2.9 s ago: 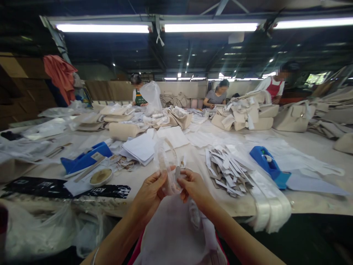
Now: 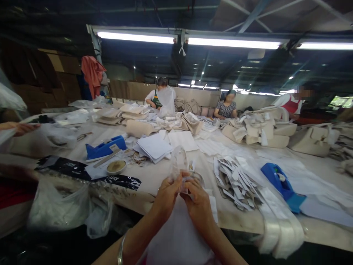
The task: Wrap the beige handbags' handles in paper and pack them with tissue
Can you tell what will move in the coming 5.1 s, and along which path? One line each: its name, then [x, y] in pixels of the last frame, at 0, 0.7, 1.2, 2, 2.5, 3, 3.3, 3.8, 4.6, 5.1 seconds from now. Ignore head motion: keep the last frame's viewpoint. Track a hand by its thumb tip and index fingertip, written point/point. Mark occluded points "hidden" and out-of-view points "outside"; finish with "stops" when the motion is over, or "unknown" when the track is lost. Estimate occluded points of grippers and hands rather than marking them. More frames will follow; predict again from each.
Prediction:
beige handbag covered in white tissue: [179, 228] [181, 232] [184, 232] [183, 224] [181, 227] [179, 221] [178, 223] [178, 220] [185, 224] [187, 223]
plastic-wrapped bag strap: [180, 173] [184, 184] [186, 187] [184, 201] [182, 199] [179, 197] [177, 197] [177, 198] [180, 195] [180, 197]
left hand: [186, 178]/[190, 175] [190, 184]/[195, 186] [191, 189]/[193, 190] [186, 188]/[192, 195] [181, 186]/[188, 197] [176, 187]/[181, 182] [169, 192]/[166, 187] [169, 187]/[171, 187] [180, 206]/[181, 203] [182, 207]/[182, 208]
right hand: [183, 192]/[181, 192] [186, 204]/[179, 202] [182, 211]/[179, 204] [181, 215]/[177, 211] [179, 216]/[173, 205] [176, 212]/[172, 203] [174, 212]/[171, 203] [175, 211]/[171, 201] [177, 211]/[171, 199] [216, 218]/[211, 211]

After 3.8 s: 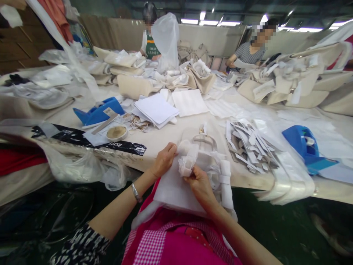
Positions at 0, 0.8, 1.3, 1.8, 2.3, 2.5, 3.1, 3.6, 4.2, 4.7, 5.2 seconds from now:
beige handbag covered in white tissue: [189, 188] [196, 190] [199, 187] [199, 185] [199, 183] [199, 183] [197, 183] [199, 184] stops
plastic-wrapped bag strap: [186, 165] [189, 163] [190, 165] [191, 167] [191, 165] [191, 164] [193, 161] [192, 160] [190, 160] [188, 181] [186, 186]
left hand: [176, 153]/[178, 154] [190, 174]/[190, 170] [193, 176]/[192, 174] [196, 178]/[194, 174] [196, 175]/[195, 172] [193, 172]/[194, 170] [194, 173]/[195, 170] [193, 171]/[195, 167] [191, 170]/[195, 167] [192, 173]/[195, 170] [186, 181]/[191, 180]
right hand: [185, 177]/[180, 168] [187, 177]/[180, 167] [231, 186]/[226, 179] [223, 187]/[219, 187] [221, 183]/[222, 186] [226, 179]/[228, 184] [218, 200]/[206, 199] [174, 194]/[168, 189] [148, 210]/[143, 205] [188, 193]/[188, 186] [189, 187]/[188, 186]

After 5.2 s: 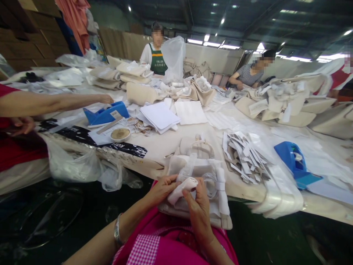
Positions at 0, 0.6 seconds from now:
right hand: [186, 189]/[186, 188] [190, 183]/[197, 170]

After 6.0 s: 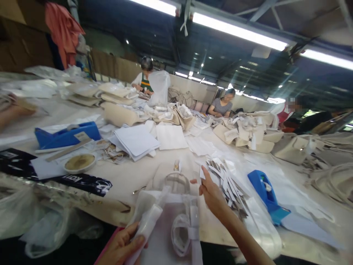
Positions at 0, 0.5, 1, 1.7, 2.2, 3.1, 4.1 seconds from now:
plastic-wrapped bag strap: [148, 225] [143, 228] [141, 229] [142, 235] [141, 233] [130, 236] [126, 244]
white paper strip: [202, 174] [168, 235] [151, 232] [149, 237] [144, 236] [135, 231] [131, 237]
left hand: [147, 232]/[148, 238] [143, 232]/[143, 240] [140, 229]/[141, 222] [138, 241]/[142, 228] [137, 238]/[140, 246] [142, 250]/[147, 236] [140, 234]/[142, 241]
right hand: [201, 184]/[197, 170] [175, 234]/[172, 239] [151, 231]/[151, 232] [146, 232]/[149, 232] [143, 230]/[144, 231] [143, 225]/[139, 239] [134, 227]/[135, 238]

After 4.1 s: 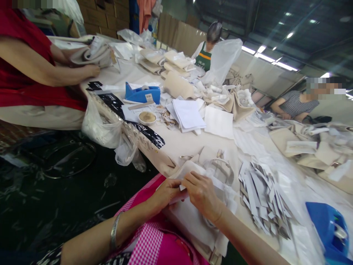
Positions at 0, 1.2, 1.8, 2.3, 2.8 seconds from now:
plastic-wrapped bag strap: [178, 190] hidden hidden [194, 191] [192, 193]
white paper strip: [181, 188] hidden hidden [193, 192] [190, 195]
right hand: [186, 183]/[184, 190] outside outside [202, 209]/[201, 219] [195, 204]/[194, 214]

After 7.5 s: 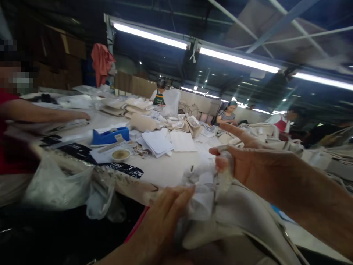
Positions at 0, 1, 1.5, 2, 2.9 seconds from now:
beige handbag covered in white tissue: [226, 217] [180, 194] [182, 181] stops
plastic-wrapped bag strap: [200, 197] [170, 204] stops
left hand: [202, 264]/[195, 191] [195, 174]/[197, 171] [151, 144]/[150, 144] [141, 130]/[139, 132] [204, 136]/[200, 137]
right hand: [229, 149]/[222, 125] [192, 168]/[192, 157] unknown

